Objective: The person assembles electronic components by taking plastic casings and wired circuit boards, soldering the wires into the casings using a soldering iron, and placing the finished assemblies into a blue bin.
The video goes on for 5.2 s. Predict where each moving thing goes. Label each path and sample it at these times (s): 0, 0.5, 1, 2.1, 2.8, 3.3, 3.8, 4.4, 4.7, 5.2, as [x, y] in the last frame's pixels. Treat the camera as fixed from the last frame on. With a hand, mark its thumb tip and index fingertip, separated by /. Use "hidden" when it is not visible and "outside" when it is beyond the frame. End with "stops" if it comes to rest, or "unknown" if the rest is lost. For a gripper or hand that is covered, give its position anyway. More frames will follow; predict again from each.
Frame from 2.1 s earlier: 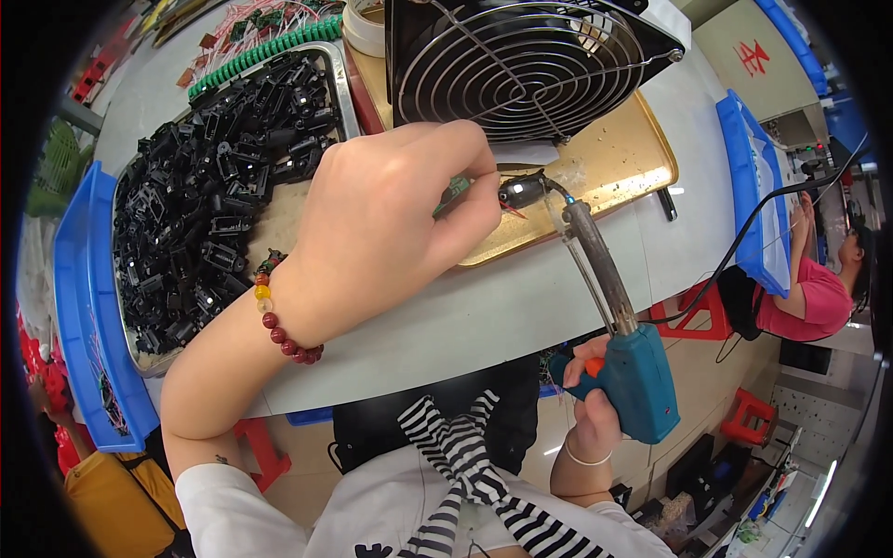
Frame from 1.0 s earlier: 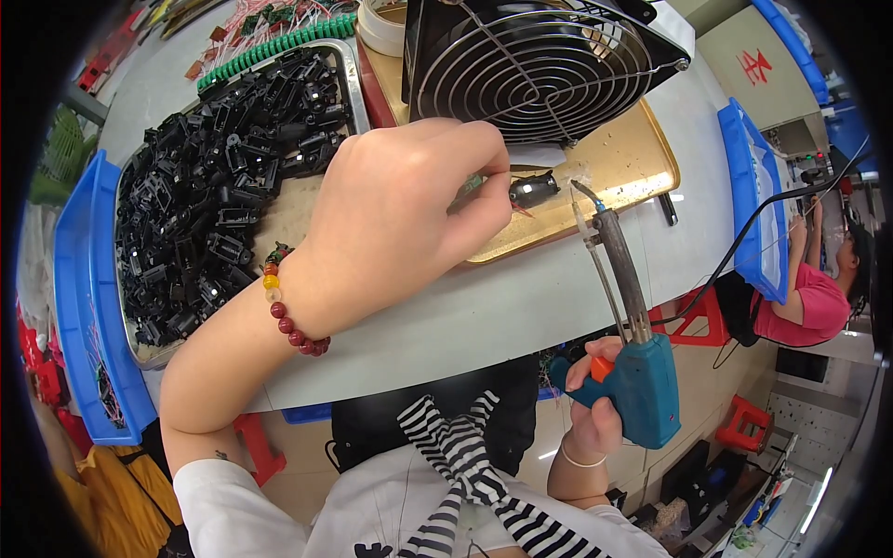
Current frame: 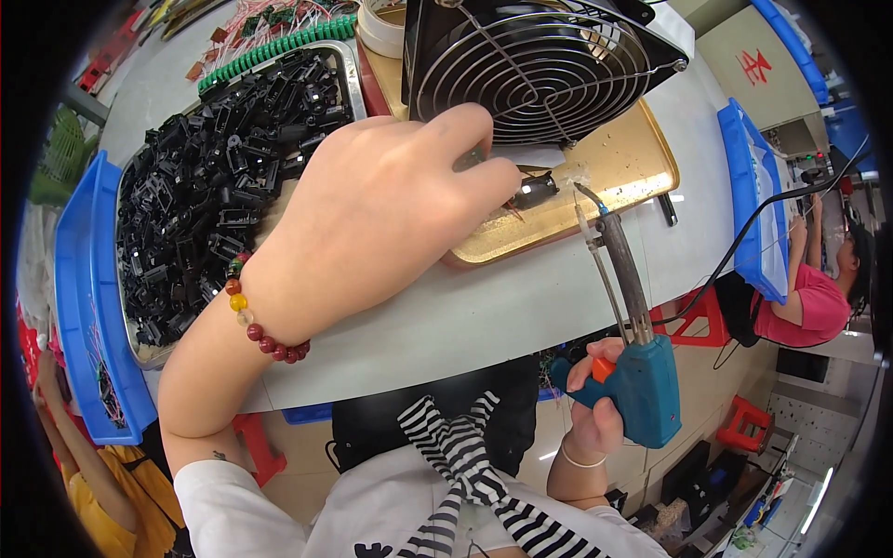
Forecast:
teal soldering gun: [642, 377] [632, 382] [624, 377] [628, 368] [643, 380] [642, 379] [641, 377] [641, 376] [646, 372] [647, 358]
black plastic casing: [534, 191] [534, 191] [534, 191] [534, 191] [534, 191] [534, 191] [534, 191] [534, 190] [508, 210] hidden
green circuit board with wires: hidden hidden hidden hidden hidden hidden hidden [469, 225] [215, 275] hidden
right hand: [601, 402]/[611, 342] [597, 402]/[586, 369] [581, 397]/[586, 368] [590, 392]/[583, 365] [598, 406]/[609, 344] [599, 404]/[609, 345] unknown

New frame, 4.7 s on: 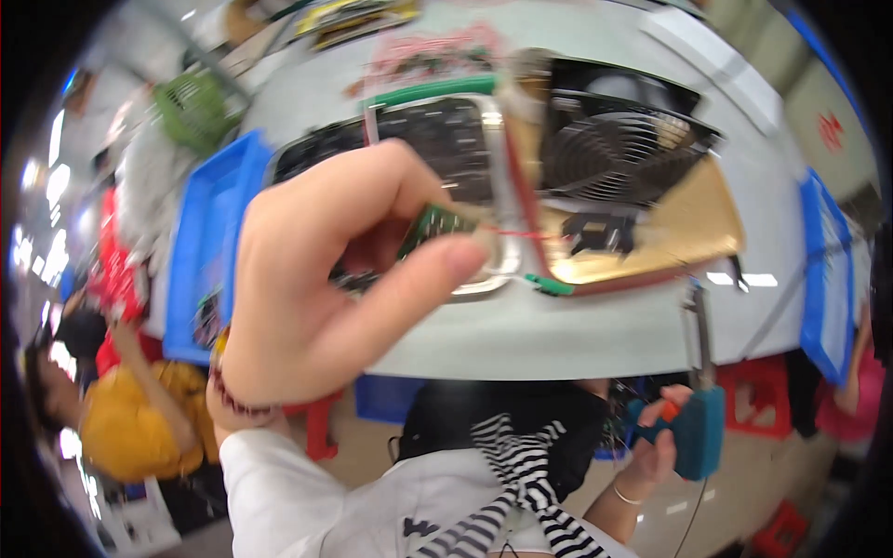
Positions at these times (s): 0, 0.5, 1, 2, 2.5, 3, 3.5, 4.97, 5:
black plastic casing: [600, 233] [137, 240] [187, 278] hidden hidden hidden hidden hidden hidden
green circuit board with wires: [438, 229] [126, 265] [176, 304] hidden hidden hidden hidden hidden hidden
black plastic casing: hidden [465, 260] [465, 260] [465, 260] [479, 237] [453, 251] [572, 245] [560, 249] [560, 249]
left hand: [443, 255]/[410, 240] [120, 255]/[129, 257] [166, 292]/[174, 300] [228, 276]/[224, 272] [480, 257]/[484, 232] [452, 261]/[456, 243] [561, 250]/[564, 236] [443, 261]/[447, 251] [444, 258]/[447, 246]

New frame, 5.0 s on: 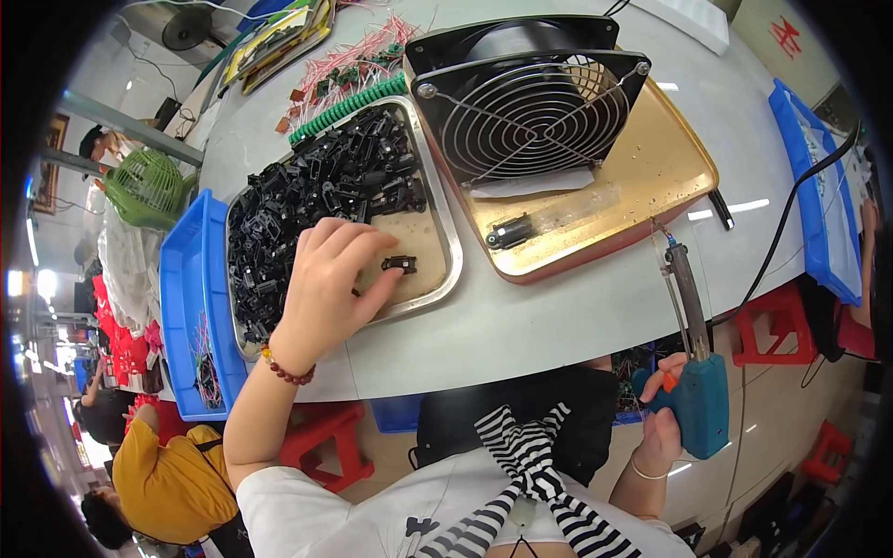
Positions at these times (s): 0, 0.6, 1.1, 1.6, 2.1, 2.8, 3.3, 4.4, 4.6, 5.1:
black plastic casing: [511, 233] [558, 209] stops
black plastic casing: [399, 264] [534, 217] [558, 209] [540, 219] [515, 232] stops
green circuit board with wires: hidden hidden hidden hidden hidden hidden hidden [489, 333] [486, 318] [507, 259]
left hand: [392, 270]/[390, 259] [536, 230]/[548, 206] [550, 221]/[547, 212] [489, 241]/[514, 210] [305, 133]/[298, 134] [295, 143]/[300, 135] [181, 99]/[181, 98] [476, 339]/[482, 313] [480, 325]/[474, 312] [519, 286]/[510, 279]

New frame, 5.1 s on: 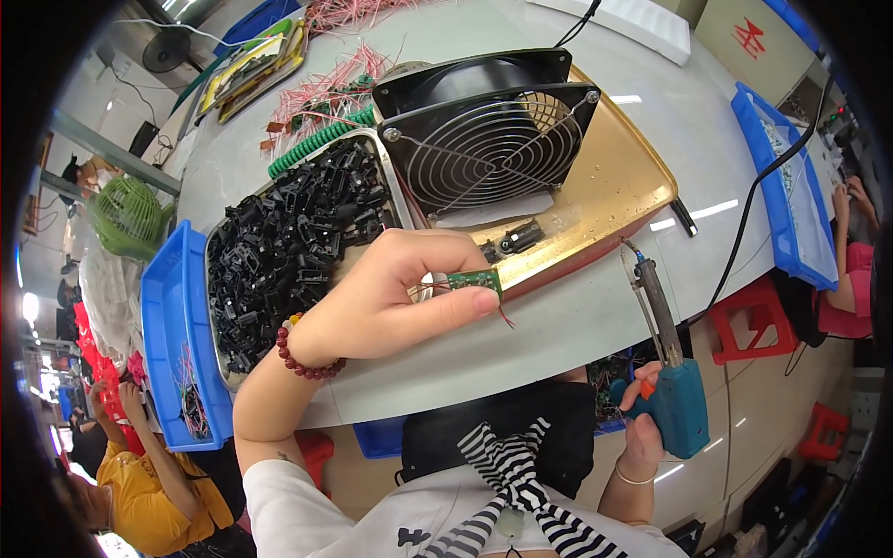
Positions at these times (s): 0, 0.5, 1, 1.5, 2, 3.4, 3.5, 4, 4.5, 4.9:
teal soldering gun: [678, 395] [675, 396] [672, 404] [655, 404] [636, 405] [633, 400] [634, 401] [649, 398] stops
green circuit board with wires: [472, 283] [428, 256] [422, 263] [426, 261] hidden hidden hidden hidden hidden hidden
left hand: [483, 307]/[476, 301] [448, 272]/[451, 270] [451, 273]/[452, 272] [452, 253]/[450, 245] [433, 265]/[442, 261] [444, 274]/[454, 257] stops
right hand: [641, 419]/[649, 369] [635, 427]/[647, 367] [625, 429]/[644, 370] [606, 430]/[619, 376] [589, 425]/[596, 391] [587, 420]/[594, 401] [587, 421]/[594, 400] [603, 427]/[616, 367] stops

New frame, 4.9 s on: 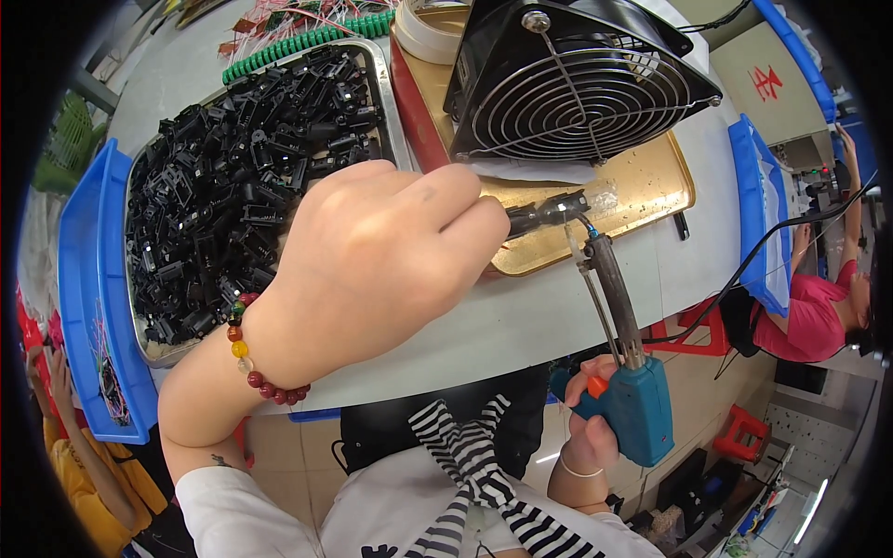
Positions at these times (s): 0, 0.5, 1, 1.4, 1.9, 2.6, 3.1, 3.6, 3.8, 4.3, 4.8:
teal soldering gun: [638, 398] [641, 399] [640, 401] [642, 400] [625, 401] [620, 400] [623, 399] [640, 400] [642, 399] [656, 399] [662, 388]
black plastic casing: [520, 220] [520, 220] [520, 220] [520, 220] [520, 220] [520, 220] [520, 220] [520, 220] [520, 220] [520, 220] [529, 181]
green circuit board with wires: hidden hidden [435, 176] hidden hidden hidden hidden hidden hidden [436, 179] [279, 179]
left hand: [447, 233]/[473, 215] [452, 242]/[462, 222] [451, 244]/[455, 221] [455, 237]/[456, 221] [450, 216]/[447, 208] [448, 220]/[447, 208] [449, 219]/[448, 207] [448, 218]/[447, 210] [449, 219]/[449, 212] [457, 201]/[443, 149] [344, 218]/[340, 183]
right hand: [588, 423]/[602, 357] [597, 430]/[606, 361] [599, 432]/[604, 365] [601, 431]/[604, 364] [580, 418]/[593, 378] [571, 417]/[588, 379] [571, 417]/[585, 380] [599, 428]/[606, 364] [602, 429]/[607, 363] [614, 424]/[625, 358] [626, 415]/[637, 353]

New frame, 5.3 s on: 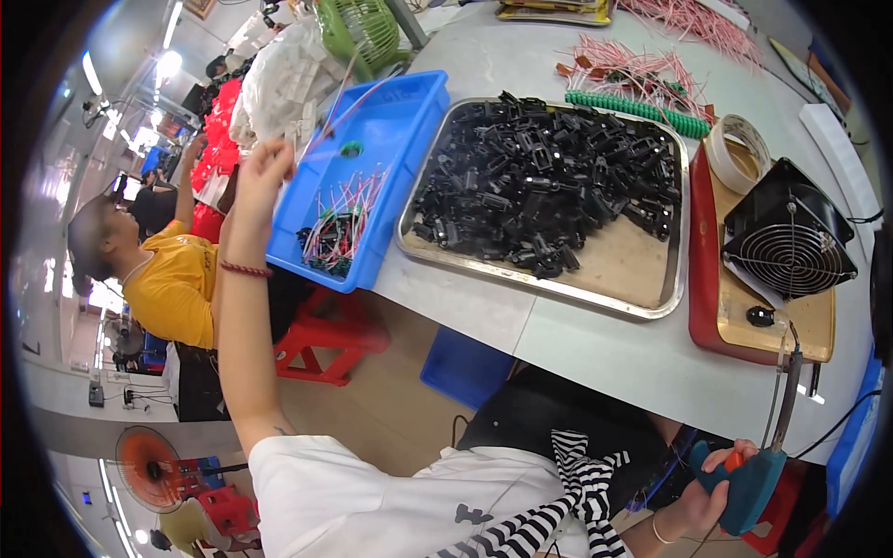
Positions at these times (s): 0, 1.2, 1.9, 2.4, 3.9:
teal soldering gun: [754, 477] [731, 487] [739, 515] [742, 508] [735, 507]
right hand: [721, 483]/[751, 444] [707, 501]/[715, 465] [710, 517]/[736, 483] [714, 508]/[739, 474] [706, 507]/[735, 476]

